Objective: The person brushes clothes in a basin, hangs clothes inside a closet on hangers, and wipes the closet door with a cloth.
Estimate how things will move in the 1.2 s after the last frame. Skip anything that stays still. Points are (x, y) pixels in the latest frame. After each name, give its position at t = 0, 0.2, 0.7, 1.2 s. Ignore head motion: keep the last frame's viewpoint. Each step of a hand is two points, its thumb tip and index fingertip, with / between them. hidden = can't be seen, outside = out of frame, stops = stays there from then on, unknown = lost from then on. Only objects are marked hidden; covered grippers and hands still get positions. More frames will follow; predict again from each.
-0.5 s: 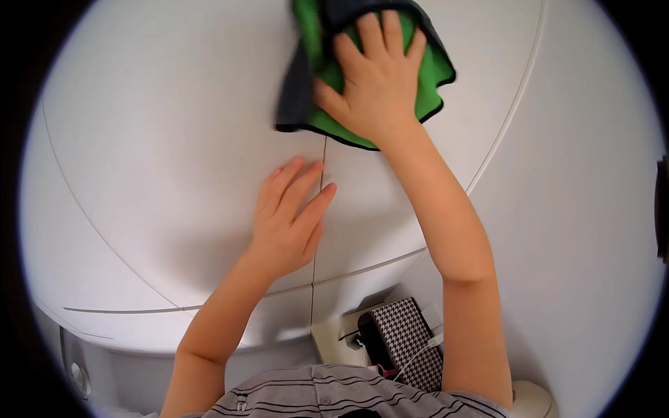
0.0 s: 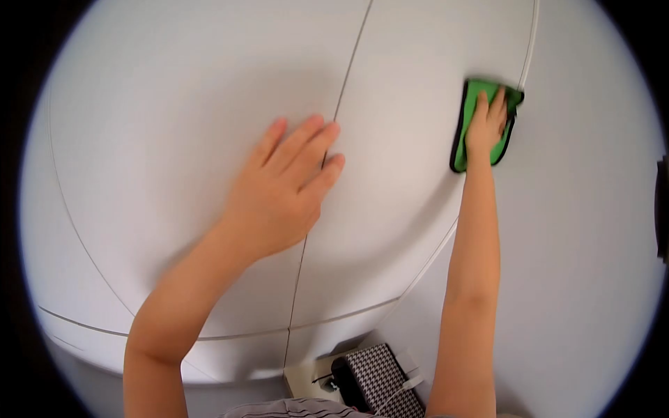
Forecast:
green and gray cleaning cloth: (484, 123) (481, 95) (378, 21) (401, 60)
left hand: (305, 182)/(334, 157) (301, 131)/(328, 102) (380, 151)/(387, 131) (436, 143)/(434, 130)
right hand: (482, 93)/(503, 88) (473, 72)/(495, 69) (359, 5)/outside (400, 49)/(400, 52)

